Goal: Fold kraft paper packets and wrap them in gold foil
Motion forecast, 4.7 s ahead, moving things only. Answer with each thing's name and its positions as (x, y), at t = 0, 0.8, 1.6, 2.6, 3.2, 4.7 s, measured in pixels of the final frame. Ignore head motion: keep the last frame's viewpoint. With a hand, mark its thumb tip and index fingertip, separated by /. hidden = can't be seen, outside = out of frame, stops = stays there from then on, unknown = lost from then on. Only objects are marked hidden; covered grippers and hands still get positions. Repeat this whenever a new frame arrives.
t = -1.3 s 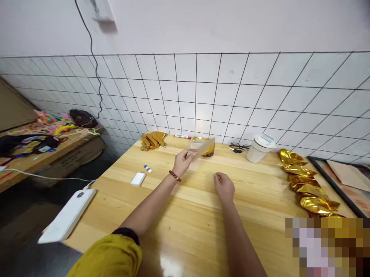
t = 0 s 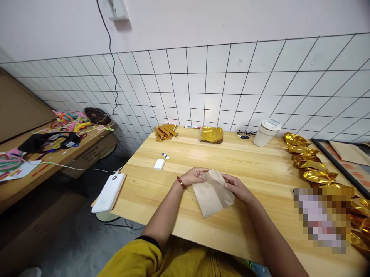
kraft-backed gold foil paper sheet: (213, 192) (218, 171) (214, 173) (214, 171) stops
right hand: (223, 184)/(215, 175) (228, 174)/(225, 166) (228, 186)/(222, 180) (225, 177)/(226, 173) (228, 175)/(226, 167) (226, 175)/(227, 177)

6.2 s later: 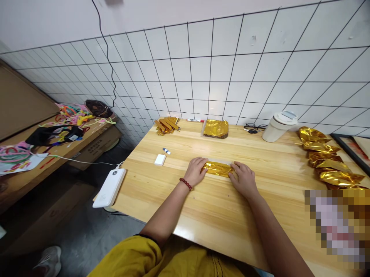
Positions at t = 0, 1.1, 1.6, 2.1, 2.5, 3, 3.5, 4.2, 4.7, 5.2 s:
kraft-backed gold foil paper sheet: (218, 168) (217, 168) (217, 168) (217, 169) (219, 171) (219, 166) (230, 158) (213, 154) (223, 155) (220, 155)
left hand: (207, 169)/(209, 160) (204, 169)/(209, 163) (200, 171)/(209, 173) (206, 171)/(204, 164) (208, 170)/(203, 168) (212, 173)/(211, 165) (223, 165)/(221, 160) (212, 155)/(212, 154) (214, 156)/(215, 154) (206, 154)/(210, 151)
right hand: (230, 173)/(230, 165) (230, 174)/(230, 170) (233, 175)/(228, 175) (227, 173)/(232, 164) (227, 173)/(232, 162) (229, 174)/(231, 175) (236, 170)/(234, 166) (231, 157)/(233, 151) (227, 158)/(228, 155) (230, 156)/(227, 154)

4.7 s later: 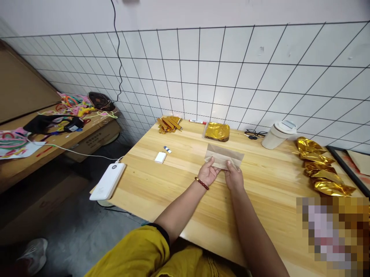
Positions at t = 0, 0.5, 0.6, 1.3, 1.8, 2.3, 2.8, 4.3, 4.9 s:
kraft-backed gold foil paper sheet: (224, 158) (221, 157) (220, 157) (213, 156) (218, 157) (215, 157) (215, 154) (217, 156) (212, 162)
left hand: (215, 158)/(216, 156) (206, 155)/(211, 153) (207, 155)/(209, 152) (217, 159)/(217, 158) (204, 154)/(208, 152) (198, 154)/(207, 150) (205, 155)/(210, 152) (204, 154)/(207, 150) (207, 157)/(208, 152)
right hand: (227, 161)/(228, 158) (230, 159)/(227, 157) (230, 159)/(227, 157) (220, 161)/(218, 164) (228, 159)/(224, 159) (226, 160)/(225, 163) (224, 160)/(224, 160) (222, 162)/(221, 158) (218, 165)/(218, 163)

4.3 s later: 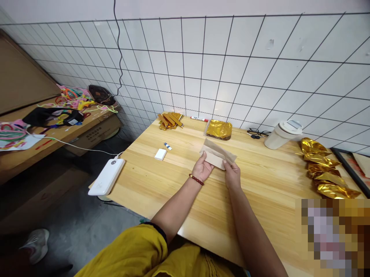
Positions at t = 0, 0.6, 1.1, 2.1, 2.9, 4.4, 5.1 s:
kraft-backed gold foil paper sheet: (218, 155) (213, 160) (214, 156) (211, 157) (211, 156) (208, 158) (209, 158)
left hand: (206, 152)/(209, 148) (208, 155)/(209, 150) (207, 152)/(211, 149) (206, 152)/(209, 149) (209, 155)/(208, 150) (196, 151)/(205, 147) (203, 151)/(209, 149)

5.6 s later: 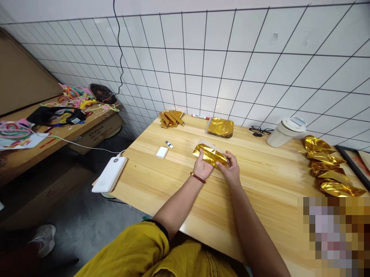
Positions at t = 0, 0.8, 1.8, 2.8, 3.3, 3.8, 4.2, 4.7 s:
left hand: (202, 148)/(210, 144) (201, 148)/(209, 145) (206, 154)/(209, 144) (206, 150)/(210, 146) (204, 149)/(207, 144) (199, 147)/(206, 146) (201, 148)/(204, 145) (204, 149)/(204, 145)
right hand: (217, 162)/(222, 155) (220, 161)/(220, 157) (221, 160)/(231, 149) (218, 162)/(229, 150) (222, 161)/(218, 157) (215, 162)/(219, 153) (216, 161)/(218, 155) (222, 158)/(220, 159)

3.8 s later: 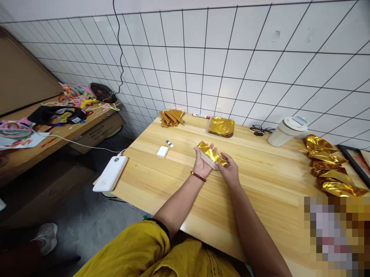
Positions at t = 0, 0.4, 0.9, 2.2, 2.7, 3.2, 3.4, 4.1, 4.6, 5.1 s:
kraft-backed gold foil paper sheet: (212, 155) (210, 155) (208, 154) (212, 155) (211, 155) (217, 152) (217, 150) (220, 152) (214, 154) (211, 156)
left hand: (200, 146)/(207, 145) (202, 148)/(205, 144) (204, 149)/(205, 144) (210, 152)/(209, 145) (207, 149)/(209, 147) (206, 150)/(209, 145) (203, 150)/(208, 145) (208, 151)/(214, 146) stops
right hand: (216, 161)/(220, 153) (217, 161)/(219, 155) (223, 158)/(221, 158) (219, 160)/(221, 155) (216, 162)/(222, 150) (229, 156)/(224, 152) (232, 156)/(227, 152) (235, 156)/(230, 152) (222, 159)/(222, 153) (219, 161)/(219, 153)

